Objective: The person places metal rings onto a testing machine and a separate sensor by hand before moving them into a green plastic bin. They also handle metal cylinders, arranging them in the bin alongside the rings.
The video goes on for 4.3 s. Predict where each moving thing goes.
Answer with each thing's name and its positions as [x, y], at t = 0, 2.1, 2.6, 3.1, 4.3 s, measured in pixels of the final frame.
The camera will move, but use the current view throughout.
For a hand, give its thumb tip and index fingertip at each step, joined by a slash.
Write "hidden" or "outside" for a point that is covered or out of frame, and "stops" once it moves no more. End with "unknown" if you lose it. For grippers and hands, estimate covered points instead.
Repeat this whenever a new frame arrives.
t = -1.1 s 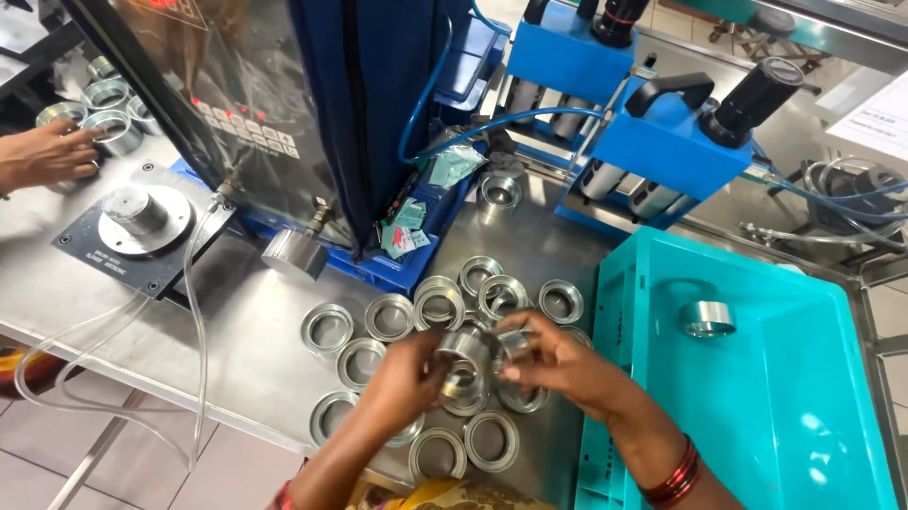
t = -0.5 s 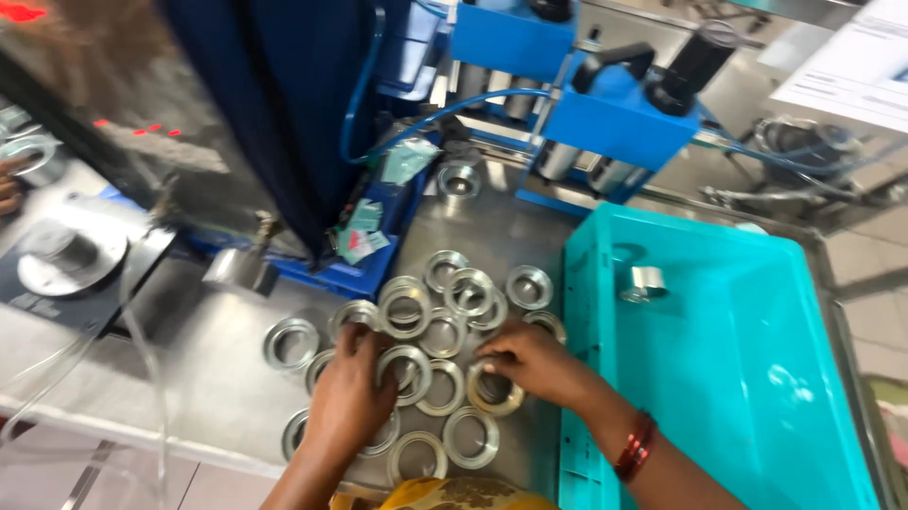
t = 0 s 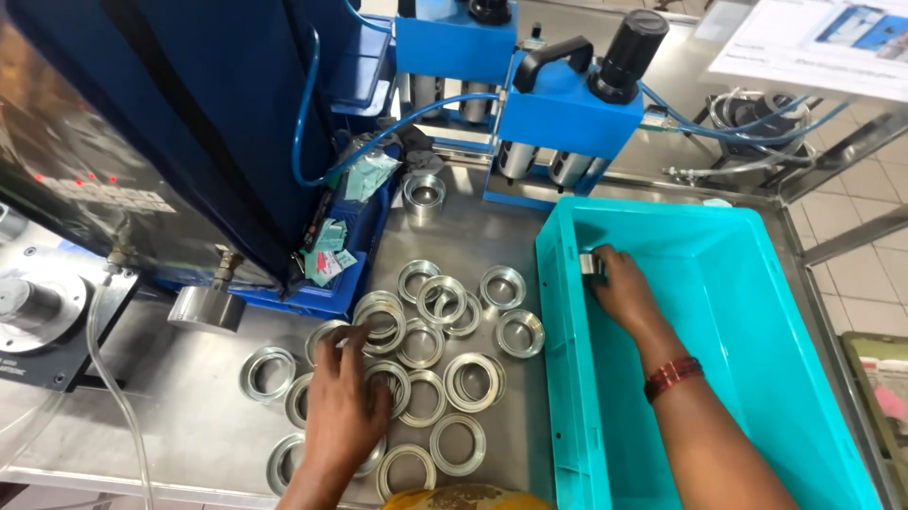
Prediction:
shiny metal ring: [592, 266] hidden hidden [94, 444] [1, 348]
shiny metal ring: [386, 385] hidden hidden hidden [292, 415]
left hand: [375, 382]/[364, 326] outside [28, 423]/[25, 420] outside outside

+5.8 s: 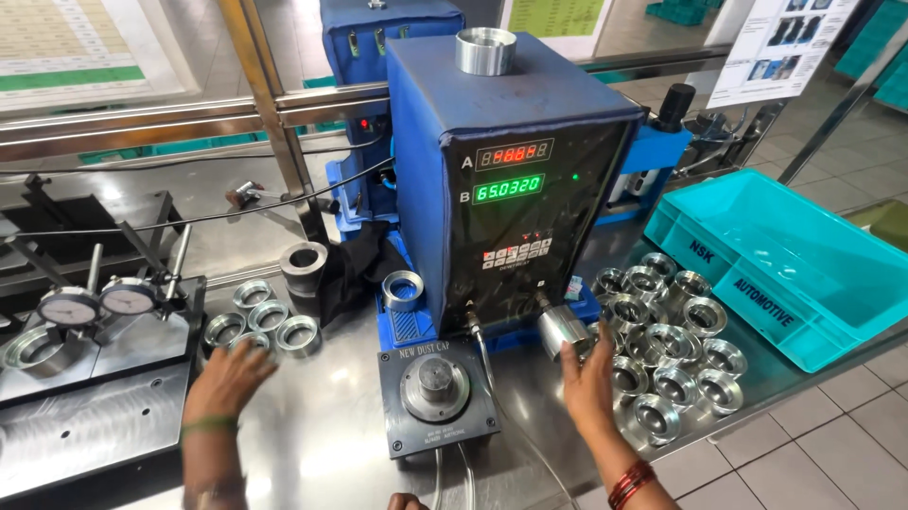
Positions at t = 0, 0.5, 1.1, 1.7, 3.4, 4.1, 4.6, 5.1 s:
shiny metal ring: [565, 333] [567, 330] [562, 332] [585, 385] [438, 386] [438, 382] [434, 388] [431, 353]
shiny metal ring: hidden hidden hidden hidden [584, 382] [589, 407] [586, 407] [582, 411]
left hand: [227, 398]/[276, 365] [285, 342]/[286, 325] [283, 341]/[288, 332] [284, 471]/[290, 458] [438, 503]/outside [475, 411]/[411, 358] [402, 384]/[375, 362] [460, 380]/[417, 351]
right hand: [570, 340]/[593, 326] [564, 344]/[592, 320] [571, 323]/[567, 332] [594, 359]/[580, 363] [570, 428]/[589, 395] [569, 425]/[593, 421] [569, 426]/[591, 419] [482, 400]/[495, 331]

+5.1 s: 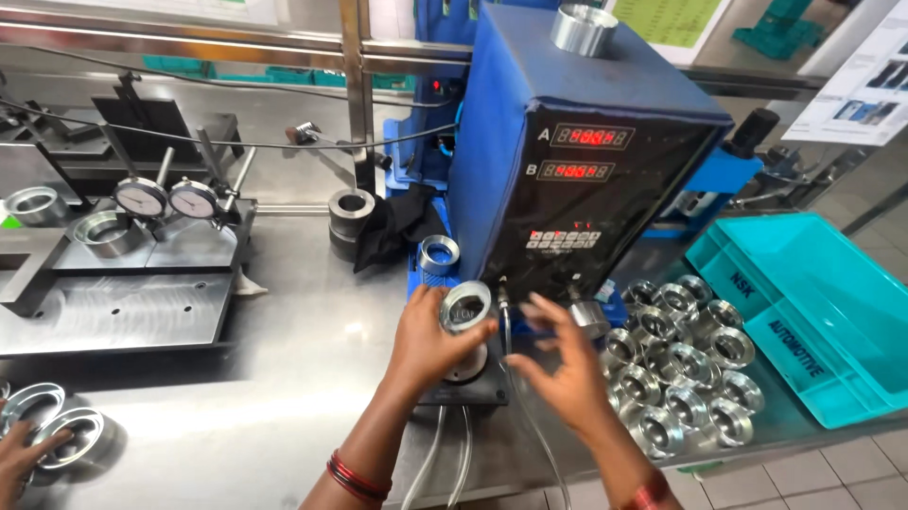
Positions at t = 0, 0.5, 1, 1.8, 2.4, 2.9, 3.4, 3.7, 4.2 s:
shiny metal ring: [465, 307] [459, 341] [452, 346] [452, 346] [452, 346] [452, 346] [459, 341] [420, 301] [314, 414]
shiny metal ring: [594, 398] [591, 399] [586, 400] [595, 342] [590, 330] [590, 330] [587, 379] [495, 330] [446, 343]
left hand: [493, 335]/[455, 302] [384, 347]/[378, 327] [373, 449]/[363, 415] unknown
right hand: [509, 359]/[535, 298] [461, 354]/[440, 305] [528, 333]/[534, 300] [569, 354]/[616, 342] [610, 336]/[591, 345] [615, 332]/[595, 341] [597, 368]/[586, 358] [486, 357]/[507, 308] [439, 368]/[462, 311]

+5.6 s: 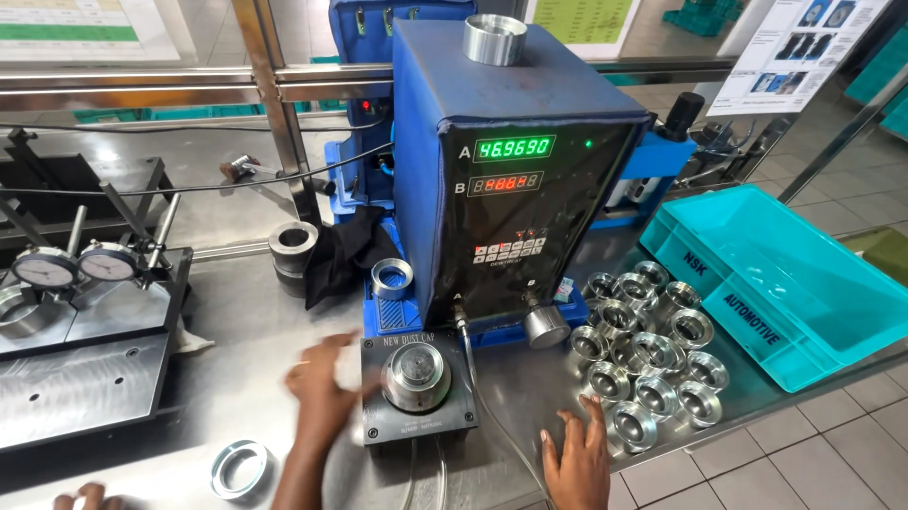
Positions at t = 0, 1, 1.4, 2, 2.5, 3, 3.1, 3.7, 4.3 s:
shiny metal ring: [416, 374] [409, 347] [305, 414] [281, 452] stops
shiny metal ring: [631, 425] [623, 422] [563, 351] [550, 339] stops
left hand: [361, 380]/[342, 336] [440, 377]/[403, 328] [340, 414]/[292, 403] [337, 480]/[314, 451] [358, 484]/[344, 457] [542, 388]/[513, 326] [554, 366]/[524, 310] [553, 381]/[522, 317] [361, 500]/[349, 477]
right hand: [545, 433]/[562, 412] [602, 436]/[651, 412] [542, 366]/[578, 343] [532, 348]/[573, 338] [527, 346]/[567, 331] [597, 320]/[565, 309] [600, 310]/[555, 304] [592, 336]/[586, 315] [562, 341]/[577, 328]

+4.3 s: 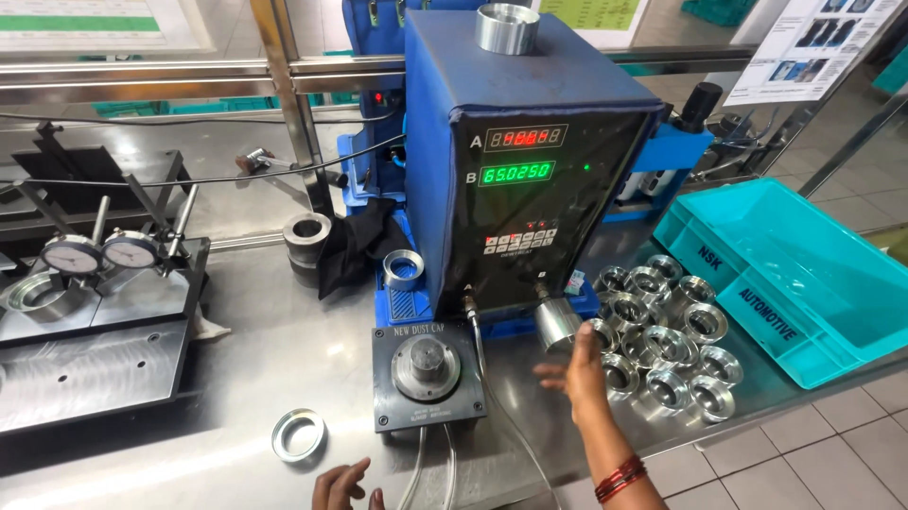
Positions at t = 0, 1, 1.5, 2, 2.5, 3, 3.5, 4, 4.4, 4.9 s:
shiny metal ring: [558, 324] [567, 332] [581, 393] [421, 360] [423, 369] [426, 370] [432, 363] [433, 359] [429, 365] [421, 327]
left hand: [375, 485]/[363, 462] outside/[298, 487] [346, 443]/[340, 421] [322, 494]/[317, 473] [365, 444]/[361, 420] [408, 408]/[376, 377] [431, 388]/[394, 324] [464, 382]/[417, 329] [446, 399]/[400, 325] [434, 325]/[424, 317]
right hand: [574, 332]/[589, 319] [559, 331]/[564, 332] [581, 384]/[576, 374] [405, 388]/[415, 327] [437, 403]/[454, 340] [557, 414]/[568, 397] [559, 417]/[566, 404] [557, 418]/[568, 402] [554, 418]/[569, 397] [429, 383]/[446, 308]

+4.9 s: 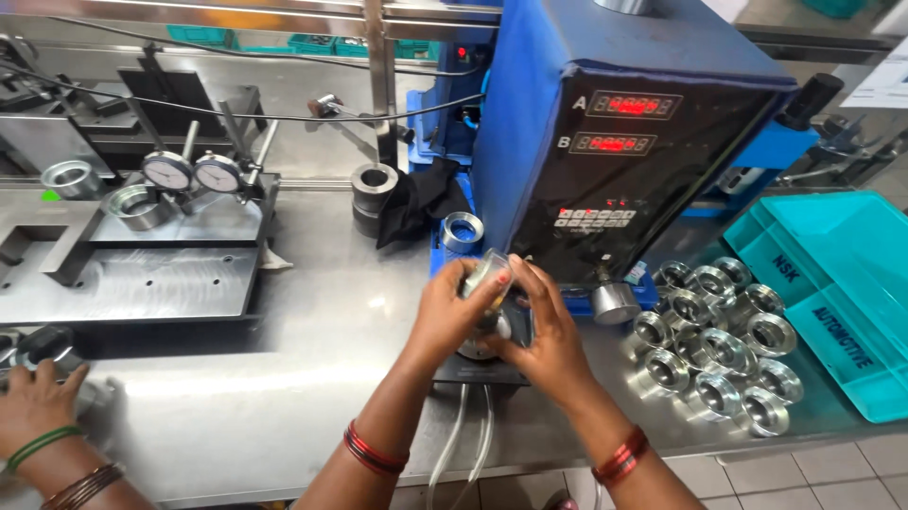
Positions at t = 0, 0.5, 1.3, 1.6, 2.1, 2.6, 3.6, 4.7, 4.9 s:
shiny metal ring: [487, 280] [477, 320] stops
shiny metal ring: [664, 371] [664, 371] [671, 370] [642, 400] [626, 327] [622, 315] [629, 310] [641, 304] [642, 300]
left hand: [502, 279]/[489, 273] [412, 327]/[393, 305] [399, 362]/[387, 334] [381, 405]/[369, 377] [378, 413]/[369, 391] [380, 415]/[375, 400] [640, 341]/[613, 275] [645, 292]/[630, 284] [653, 295]/[629, 274]
right hand: [490, 334]/[520, 263] [487, 343]/[463, 289] [611, 373]/[633, 346] [622, 408]/[668, 382] [593, 334]/[647, 325] [595, 324]/[648, 317] [684, 296]/[627, 283] [681, 304]/[627, 295] [690, 310]/[643, 293]

